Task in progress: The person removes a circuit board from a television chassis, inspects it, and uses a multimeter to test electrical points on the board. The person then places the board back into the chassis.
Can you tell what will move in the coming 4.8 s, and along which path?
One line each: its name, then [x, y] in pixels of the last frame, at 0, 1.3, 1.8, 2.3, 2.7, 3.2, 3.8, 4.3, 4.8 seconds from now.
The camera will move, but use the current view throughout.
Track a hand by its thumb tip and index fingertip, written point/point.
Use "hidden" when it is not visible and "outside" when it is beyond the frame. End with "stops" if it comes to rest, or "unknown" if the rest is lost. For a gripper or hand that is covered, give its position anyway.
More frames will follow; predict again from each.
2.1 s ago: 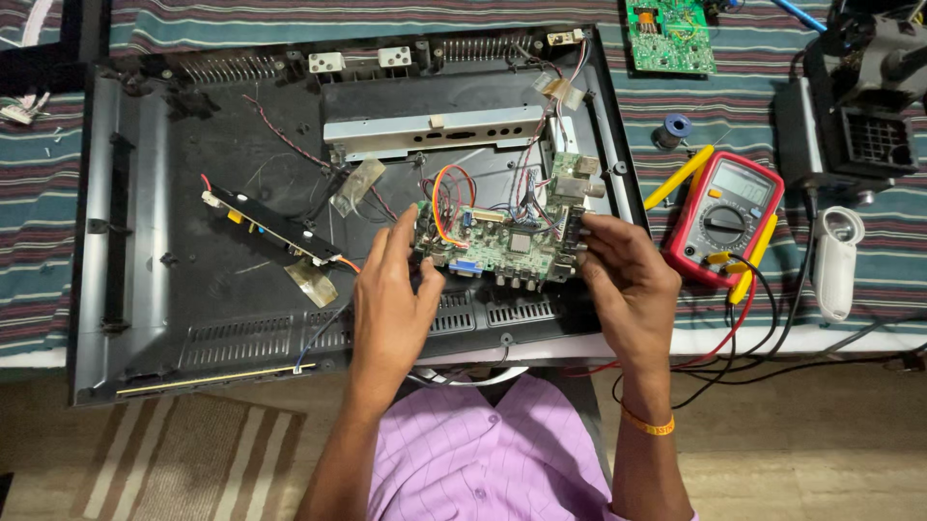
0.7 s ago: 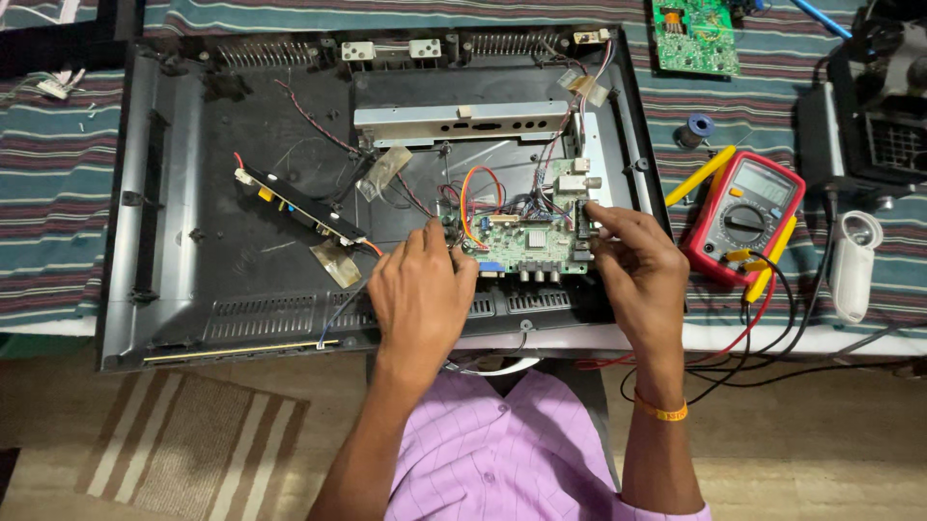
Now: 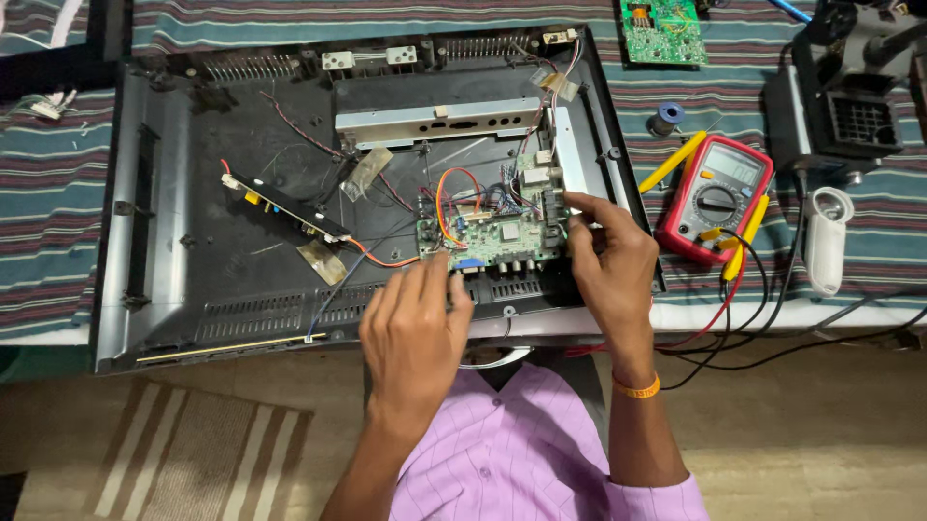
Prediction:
yellow probe with red lead: [672, 162] [672, 162] [672, 162] [672, 162] [636, 180] [516, 303] [401, 314] [401, 319] [409, 324]
yellow probe with black lead: [746, 236] [746, 236] [746, 236] [746, 236] [746, 236] [746, 236] [728, 233] outside [721, 189]
left hand: [456, 282]/[444, 257] [501, 318]/[477, 301] [507, 315]/[482, 299] [500, 317]/[476, 300] [503, 318]/[480, 292] [517, 323]/[493, 274] [419, 284]/[408, 255] [420, 293]/[406, 264] [427, 298]/[412, 269]
right hand: [579, 221]/[573, 195] outside unknown

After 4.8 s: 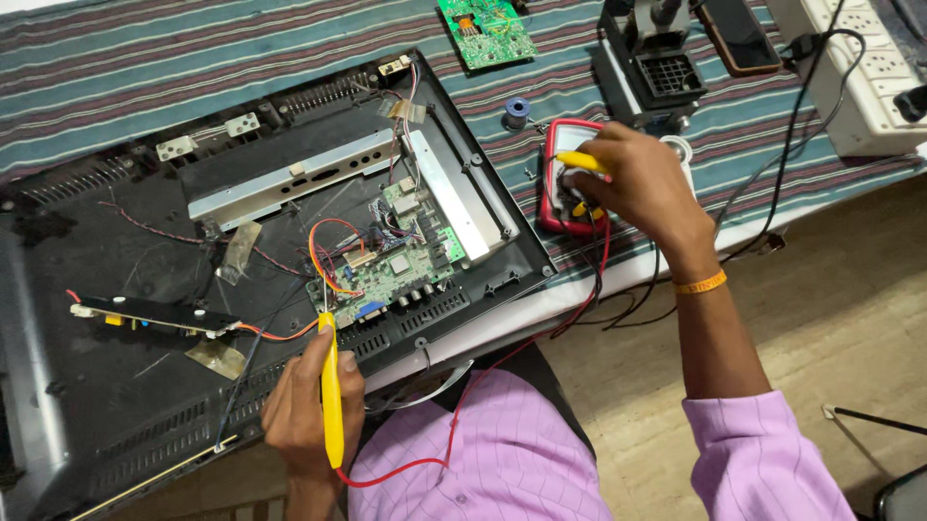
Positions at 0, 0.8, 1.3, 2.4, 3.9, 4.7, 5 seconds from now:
yellow probe with red lead: [330, 388] [334, 387] [336, 380] [296, 374] [315, 390] [313, 400] [314, 401]
yellow probe with black lead: [582, 162] [594, 173] [681, 185] [487, 305] [495, 267] stops
left hand: [346, 352]/[321, 330] [352, 348]/[329, 328] [353, 345]/[324, 323] [339, 337]/[328, 320] [344, 343]/[333, 350] stops
right hand: [571, 179]/[580, 158] [577, 188]/[578, 169] [635, 159]/[634, 150] [462, 293]/[467, 271] [456, 268]/[463, 263] [456, 275]/[464, 268] [454, 276]/[462, 269]

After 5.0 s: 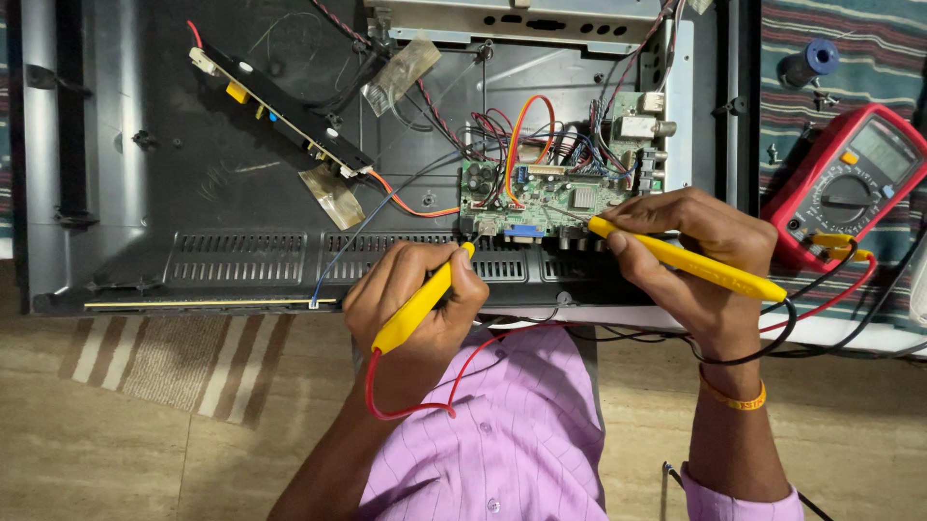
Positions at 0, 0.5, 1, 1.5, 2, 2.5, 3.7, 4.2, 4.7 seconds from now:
yellow probe with black lead: [687, 260] [688, 260] [681, 261] [679, 266] stops

